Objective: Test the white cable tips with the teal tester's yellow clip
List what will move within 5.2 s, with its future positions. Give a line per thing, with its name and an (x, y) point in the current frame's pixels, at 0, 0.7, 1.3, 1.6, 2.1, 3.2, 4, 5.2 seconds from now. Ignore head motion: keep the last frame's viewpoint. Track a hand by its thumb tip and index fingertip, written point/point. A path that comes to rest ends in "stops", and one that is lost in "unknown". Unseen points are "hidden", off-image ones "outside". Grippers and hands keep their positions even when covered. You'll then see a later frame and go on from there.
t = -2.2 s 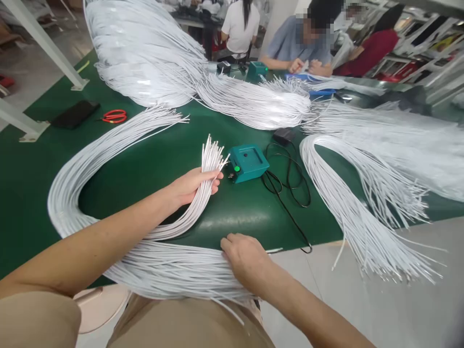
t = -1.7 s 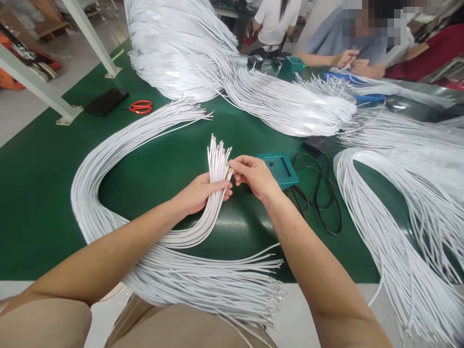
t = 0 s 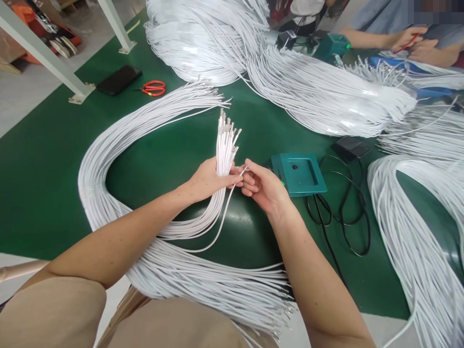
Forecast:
single white cable: (220, 227) (224, 227) (222, 224) (222, 223) (221, 224) (241, 236) stops
single white cable: hidden hidden hidden hidden hidden (230, 207) (227, 221) (224, 222)
left hand: (244, 178)/(234, 172) (237, 176)/(240, 161) (235, 175)/(234, 161) (236, 178)/(234, 165) (233, 177)/(232, 165) (246, 185)/(240, 180) (247, 182)/(242, 177) (238, 177)/(234, 165)
right hand: (245, 159)/(242, 171) (242, 168)/(238, 177) (255, 171)/(249, 169) (255, 170)/(250, 171) (273, 158)/(276, 148) (244, 164)/(246, 168) (253, 157)/(243, 169) (256, 170)/(251, 171)

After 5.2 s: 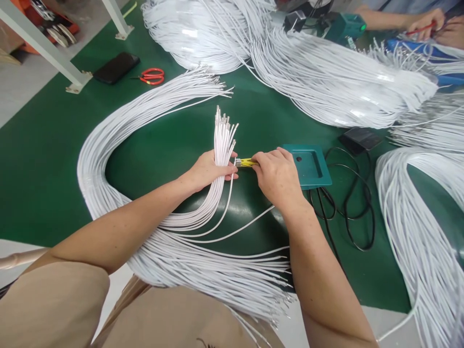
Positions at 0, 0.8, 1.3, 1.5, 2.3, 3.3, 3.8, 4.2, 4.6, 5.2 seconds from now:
single white cable: (224, 214) (222, 214) (221, 210) (221, 214) (245, 220) hidden hidden hidden hidden hidden
left hand: (239, 169)/(236, 156) (237, 170)/(234, 158) (235, 164)/(230, 147) (235, 163)/(230, 149) (244, 168)/(238, 164) (249, 176)/(243, 173) (244, 171)/(236, 166) stops
right hand: (258, 161)/(253, 163) (274, 152)/(280, 140) (221, 196)/(219, 199) (220, 204)/(221, 210) (242, 157)/(243, 163) (251, 148)/(249, 165) (255, 146)/(247, 161) (249, 154)/(247, 162) (246, 165)/(250, 170) (251, 151)/(242, 164)

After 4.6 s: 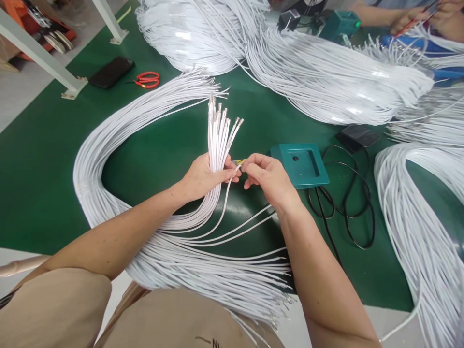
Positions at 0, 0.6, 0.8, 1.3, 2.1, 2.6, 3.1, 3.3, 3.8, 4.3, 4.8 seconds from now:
left hand: (238, 171)/(229, 165) (237, 173)/(229, 166) (238, 172)/(233, 159) (234, 170)/(238, 154) (232, 169)/(229, 157) (234, 170)/(229, 159) (236, 171)/(235, 161) (237, 171)/(235, 160) (236, 171)/(235, 160) (233, 170)/(230, 157) (234, 171)/(231, 160)
right hand: (242, 166)/(246, 171) (245, 152)/(237, 165) (239, 161)/(236, 165) (241, 161)/(237, 168) (253, 165)/(247, 165) (256, 163)/(248, 167) (239, 158)/(238, 163) (244, 162)/(241, 167) (243, 163)/(240, 169) (259, 163)/(249, 165) (268, 154)/(269, 144)

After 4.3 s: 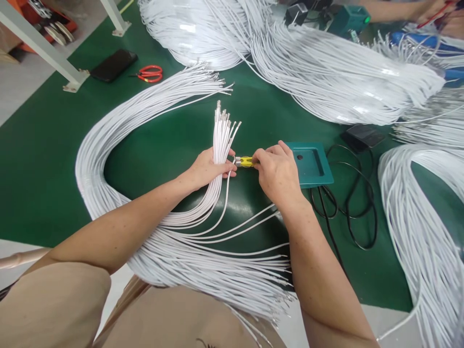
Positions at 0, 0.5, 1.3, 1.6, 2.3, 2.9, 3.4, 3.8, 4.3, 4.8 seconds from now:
single white cable: (223, 213) (223, 214) (229, 232) hidden hidden hidden hidden hidden hidden hidden
single white cable: hidden hidden hidden (229, 195) (228, 209) stops
left hand: (237, 167)/(233, 155) (238, 169)/(234, 157) (233, 165)/(232, 155) (242, 178)/(237, 171) (245, 171)/(233, 163) (244, 170)/(234, 163) (242, 170)/(235, 158) (242, 168)/(241, 148) (236, 166)/(234, 153) (238, 167)/(235, 155)
right hand: (263, 161)/(253, 163) (273, 152)/(274, 142) (228, 201)/(237, 214) (245, 153)/(246, 155) (247, 151)/(244, 162) (251, 147)/(241, 161) (248, 151)/(242, 161) (243, 155)/(239, 161) (257, 158)/(251, 155) (259, 160)/(250, 160)

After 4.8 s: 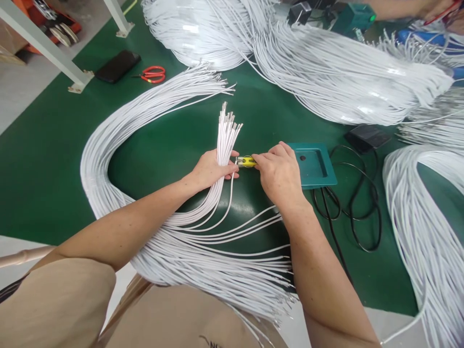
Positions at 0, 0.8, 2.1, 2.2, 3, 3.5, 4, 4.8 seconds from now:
left hand: (240, 168)/(238, 156) (236, 164)/(233, 151) (247, 178)/(239, 171) (248, 179)/(240, 171) (248, 176)/(241, 173) (244, 170)/(240, 156) (240, 169)/(241, 153) (240, 171)/(236, 157)
right hand: (261, 161)/(253, 161) (264, 157)/(261, 147) (246, 153)/(247, 159) (247, 154)/(248, 160) (252, 146)/(247, 166) (249, 151)/(245, 162) (253, 160)/(248, 161) (265, 160)/(258, 164)

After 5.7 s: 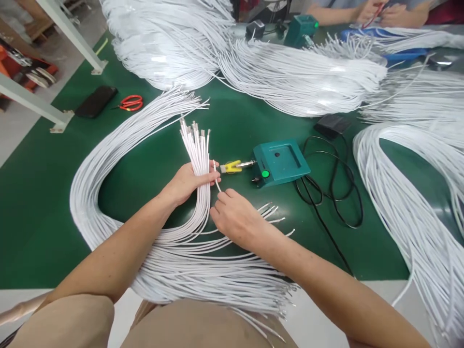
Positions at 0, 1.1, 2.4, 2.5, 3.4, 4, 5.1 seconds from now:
bundle of white cables: (190, 229) (183, 231) (179, 233) (179, 233) (182, 231) (184, 226) (183, 231)
single white cable: hidden (211, 215) (207, 221) (207, 221) (210, 217) (213, 214) (221, 187)
right hand: (217, 212)/(219, 218) (218, 162)/(217, 161) (223, 155)/(218, 162) (222, 153)/(218, 163) (227, 165)/(226, 166) (242, 164)/(237, 166) (212, 222)/(210, 223)

